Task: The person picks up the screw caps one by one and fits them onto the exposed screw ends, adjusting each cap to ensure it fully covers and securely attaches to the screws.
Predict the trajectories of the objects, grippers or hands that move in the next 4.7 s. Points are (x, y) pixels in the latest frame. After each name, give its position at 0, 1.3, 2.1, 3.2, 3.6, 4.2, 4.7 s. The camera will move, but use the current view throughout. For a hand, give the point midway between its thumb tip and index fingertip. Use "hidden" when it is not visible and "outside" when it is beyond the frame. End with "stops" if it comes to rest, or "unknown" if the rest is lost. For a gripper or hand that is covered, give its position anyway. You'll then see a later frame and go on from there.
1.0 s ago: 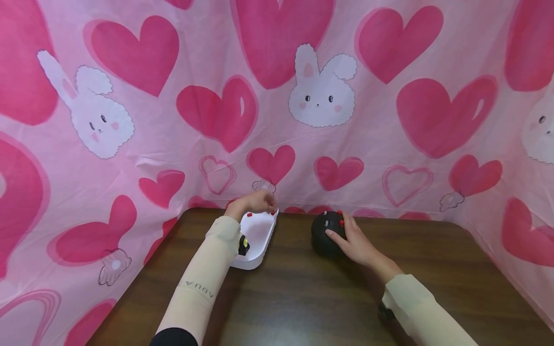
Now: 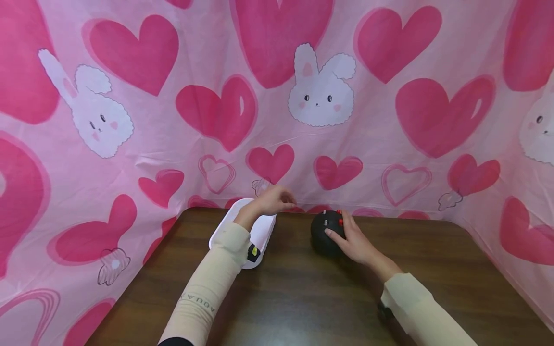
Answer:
small red screw cap: (296, 206) (319, 203) (325, 205) stops
left hand: (295, 207) (321, 203) (326, 204) (327, 211) (325, 209) (317, 206) (304, 202)

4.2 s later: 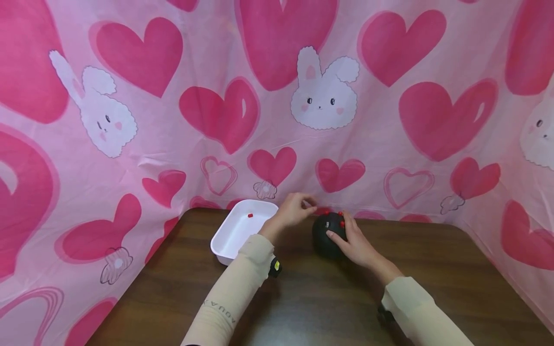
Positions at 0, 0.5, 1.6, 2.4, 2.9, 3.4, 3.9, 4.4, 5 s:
small red screw cap: (250, 215) (250, 215) (250, 215) (250, 215) (250, 215) (250, 215) (250, 215) (250, 215) (259, 230)
left hand: (319, 208) (306, 204) (272, 199) (256, 209) (253, 216) (253, 220) (257, 220) (259, 222) (269, 233)

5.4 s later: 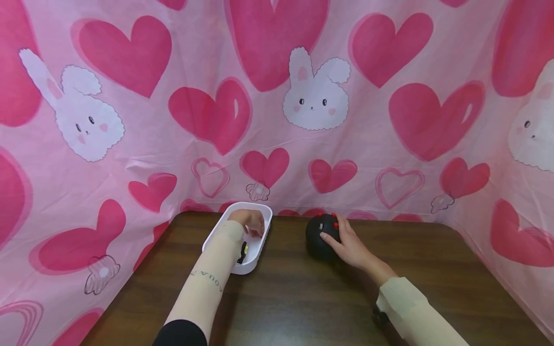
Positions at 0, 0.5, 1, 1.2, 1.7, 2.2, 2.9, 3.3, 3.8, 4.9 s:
small red screw cap: (257, 232) (258, 234) (259, 234) (259, 234) (260, 235) (260, 234) (259, 233) (257, 232) hidden (262, 215)
left hand: (261, 238) (257, 233) (262, 238) (263, 239) (260, 236) (260, 236) (262, 235) (262, 235) (260, 238) (263, 213)

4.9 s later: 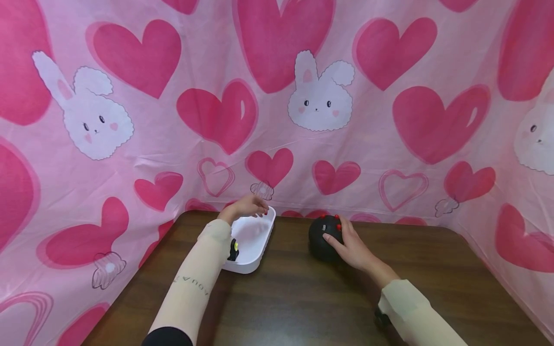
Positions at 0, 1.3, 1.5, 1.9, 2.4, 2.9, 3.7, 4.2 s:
small red screw cap: (266, 213) (285, 205) (290, 205) (300, 208) (311, 213) (321, 218) (326, 222) (326, 225)
left hand: (266, 212) (287, 204) (291, 206) (302, 209) (312, 213) (321, 218) (327, 222) (328, 225)

